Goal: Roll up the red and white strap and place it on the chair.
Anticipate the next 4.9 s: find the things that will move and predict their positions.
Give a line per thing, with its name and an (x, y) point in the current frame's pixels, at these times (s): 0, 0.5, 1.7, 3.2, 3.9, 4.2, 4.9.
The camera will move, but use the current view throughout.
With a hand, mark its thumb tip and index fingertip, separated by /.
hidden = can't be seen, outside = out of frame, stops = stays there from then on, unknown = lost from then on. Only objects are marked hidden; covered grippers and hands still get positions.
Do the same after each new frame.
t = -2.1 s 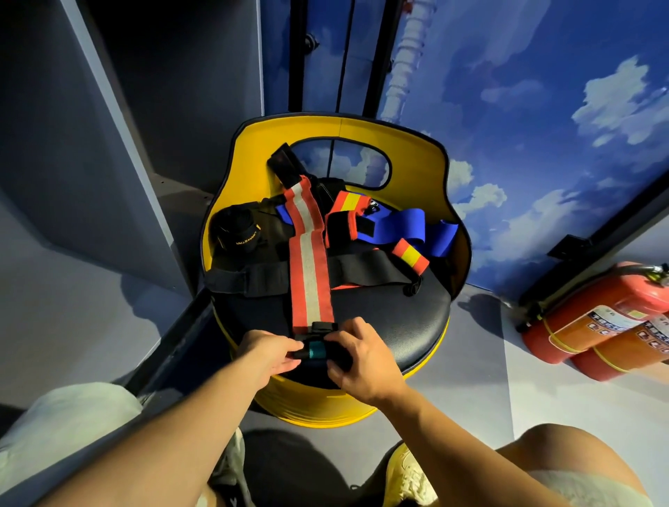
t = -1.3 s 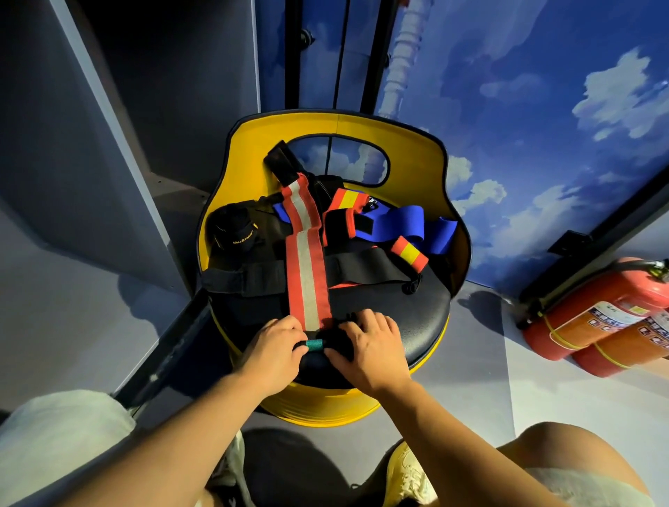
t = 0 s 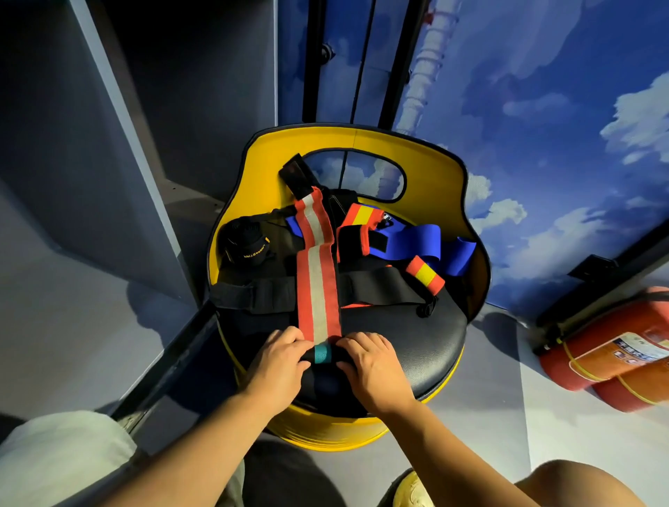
left hand: (311, 358)/(314, 335) (304, 332)/(300, 325) (308, 348)/(306, 327) (312, 324)/(307, 323) (314, 329)/(306, 310) (307, 338)/(302, 319) (313, 324)/(305, 308)
right hand: (338, 361)/(338, 343) (340, 330)/(348, 333) (341, 346)/(341, 324) (340, 331)/(351, 332) (343, 343)/(350, 321) (342, 335)/(350, 329) (339, 337)/(344, 308)

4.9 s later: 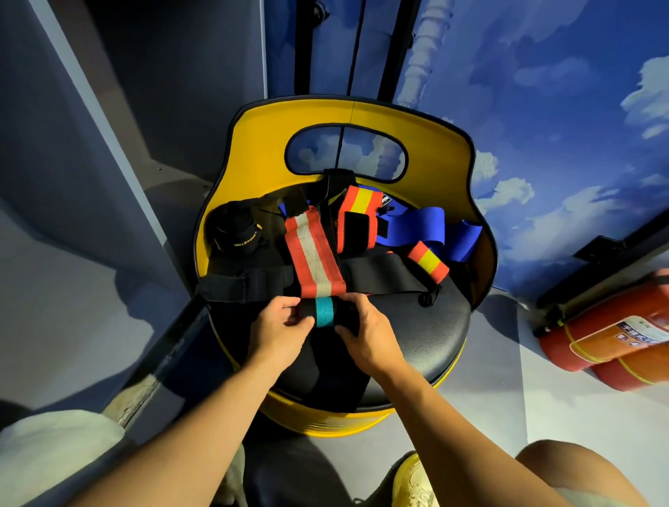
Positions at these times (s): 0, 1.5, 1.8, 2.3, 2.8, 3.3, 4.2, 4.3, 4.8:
red and white strap: (316, 266) (315, 276) (315, 271) (318, 276) (321, 285) (323, 289) (318, 286) (319, 286) (319, 293)
left hand: (310, 317)/(301, 300) (297, 317)/(294, 319) (299, 299)/(301, 317) (309, 322)/(304, 303) (311, 297)/(306, 312) (321, 322)/(318, 311) (307, 300)/(306, 313) (311, 306)/(310, 314) (306, 307)/(301, 314)
right hand: (338, 330)/(343, 299) (337, 326)/(345, 318) (333, 303)/(347, 296) (338, 330)/(346, 297) (337, 304)/(353, 299) (341, 307)/(355, 321) (342, 301)/(348, 298) (343, 300)/(347, 297) (337, 315)/(342, 326)

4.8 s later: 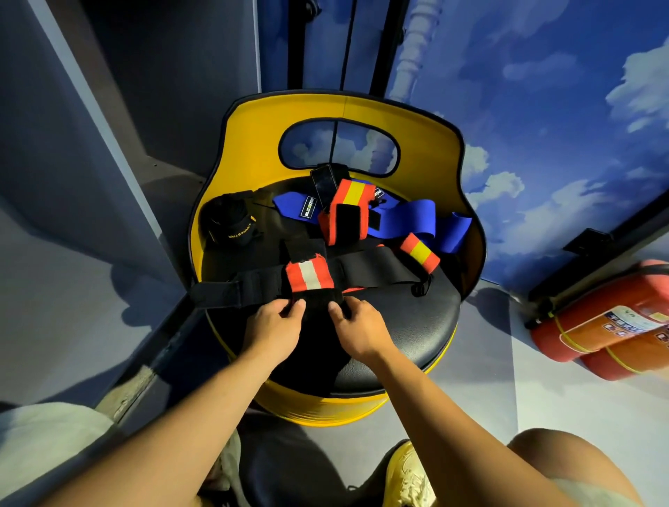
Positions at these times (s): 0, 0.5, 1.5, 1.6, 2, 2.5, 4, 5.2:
red and white strap: (311, 282) (311, 272) (343, 254) (346, 253) (352, 265) (337, 272) (323, 237) (346, 234)
left hand: (298, 296)/(294, 303) (309, 276)/(302, 288) (342, 250)/(335, 240) (341, 250)/(334, 238) (347, 272)/(342, 237) (332, 283)/(327, 246) (302, 230)/(303, 219) (329, 247)/(313, 188)
right hand: (329, 303)/(334, 315) (329, 273)/(336, 290) (364, 241)/(355, 244) (360, 242)/(354, 244) (364, 237)/(357, 248) (352, 231)/(349, 232) (340, 253)/(361, 248) (347, 220)/(336, 225)

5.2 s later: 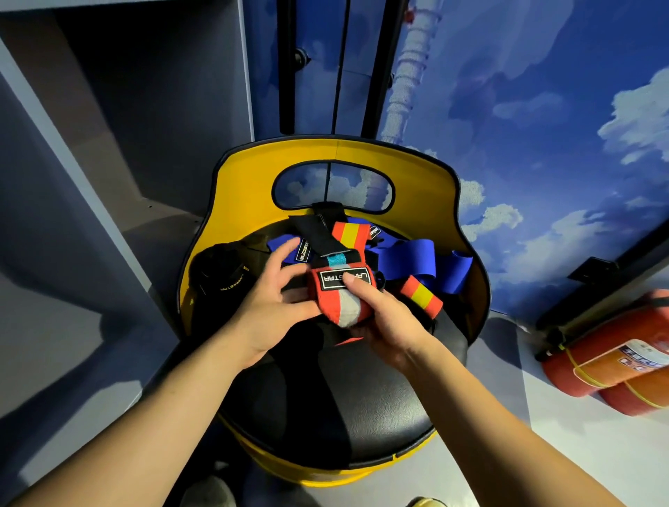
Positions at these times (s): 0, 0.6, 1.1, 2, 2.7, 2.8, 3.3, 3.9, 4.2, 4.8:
red and white strap: (342, 292) (336, 296) (348, 328) (329, 281) (344, 283) (343, 282) (336, 281) (352, 305) (342, 331) (338, 357)
left hand: (324, 307)/(306, 244) (319, 294)/(325, 279) (334, 325)/(338, 307) (311, 272)/(305, 266) (326, 254)/(333, 271) (345, 277)/(331, 257) (332, 284)/(329, 265) (318, 299)/(324, 282) (327, 365)/(320, 318) (324, 391)/(312, 348)
right hand: (343, 279)/(331, 280) (343, 275)/(331, 279) (367, 261)/(361, 268) (338, 297)/(359, 291) (351, 265)/(350, 262) (349, 268)/(346, 264) (342, 273)/(344, 263) (334, 334)/(357, 294) (326, 363)/(361, 320) (324, 395)/(352, 342)

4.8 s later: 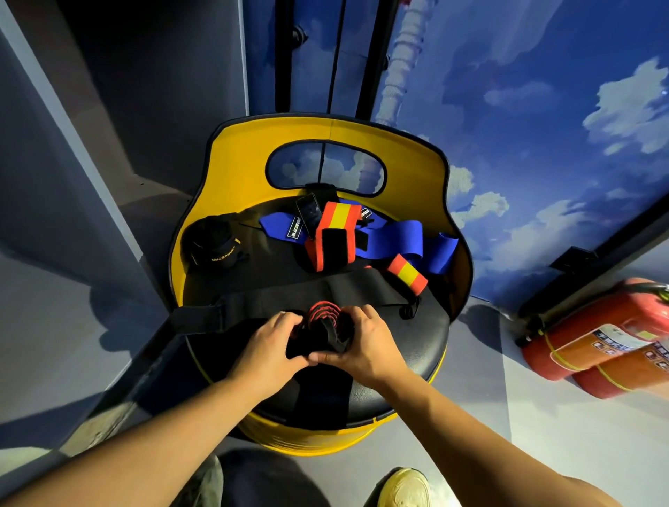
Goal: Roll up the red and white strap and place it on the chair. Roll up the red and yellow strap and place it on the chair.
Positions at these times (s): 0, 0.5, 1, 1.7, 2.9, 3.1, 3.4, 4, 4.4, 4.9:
red and white strap: (324, 325) (323, 322) (324, 321) (323, 320) (267, 246) (262, 247) stops
left hand: (310, 357)/(300, 317) (303, 351)/(297, 316) (305, 350)/(303, 313) (303, 347)/(300, 312) (252, 271)/(244, 243) (245, 270)/(240, 248) (239, 267)/(237, 263) (257, 257)/(259, 263) (315, 284)/(318, 292) (329, 239)/(318, 235)
right hand: (310, 359)/(339, 312) (309, 343)/(337, 313) (327, 353)/(344, 316) (326, 353)/(344, 316) (275, 266)/(283, 239) (265, 268)/(276, 242) (264, 269)/(271, 244) (312, 275)/(313, 277) (363, 304)/(366, 307) (355, 246)/(362, 235)

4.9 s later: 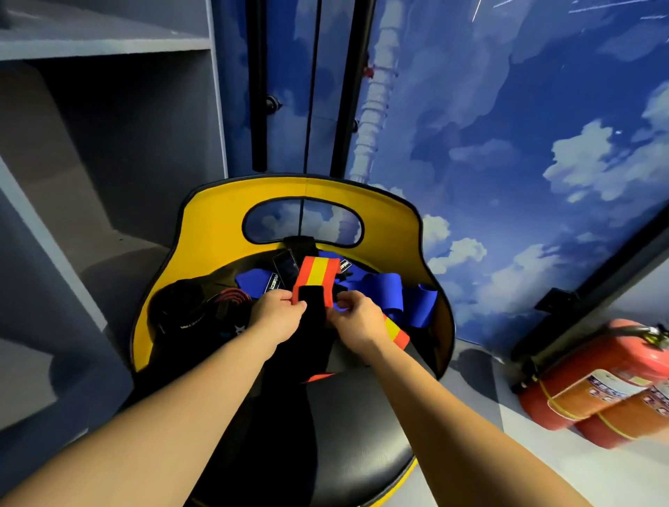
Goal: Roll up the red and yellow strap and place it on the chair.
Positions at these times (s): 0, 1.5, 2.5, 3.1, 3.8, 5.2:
red and yellow strap with yellow tag: (315, 287) (364, 280) (349, 252) (304, 298) (321, 306) (309, 395)
left hand: (305, 301)/(294, 295) (275, 287)/(265, 301) (275, 133)/(300, 117) (325, 167)/(305, 94) (347, 170)/(373, 129) (318, 313)/(322, 307)
right hand: (331, 307)/(339, 293) (401, 234)/(395, 240) (439, 233)/(437, 244) (294, 177)/(287, 176) (417, 151)/(414, 153) (368, 319)/(367, 322)

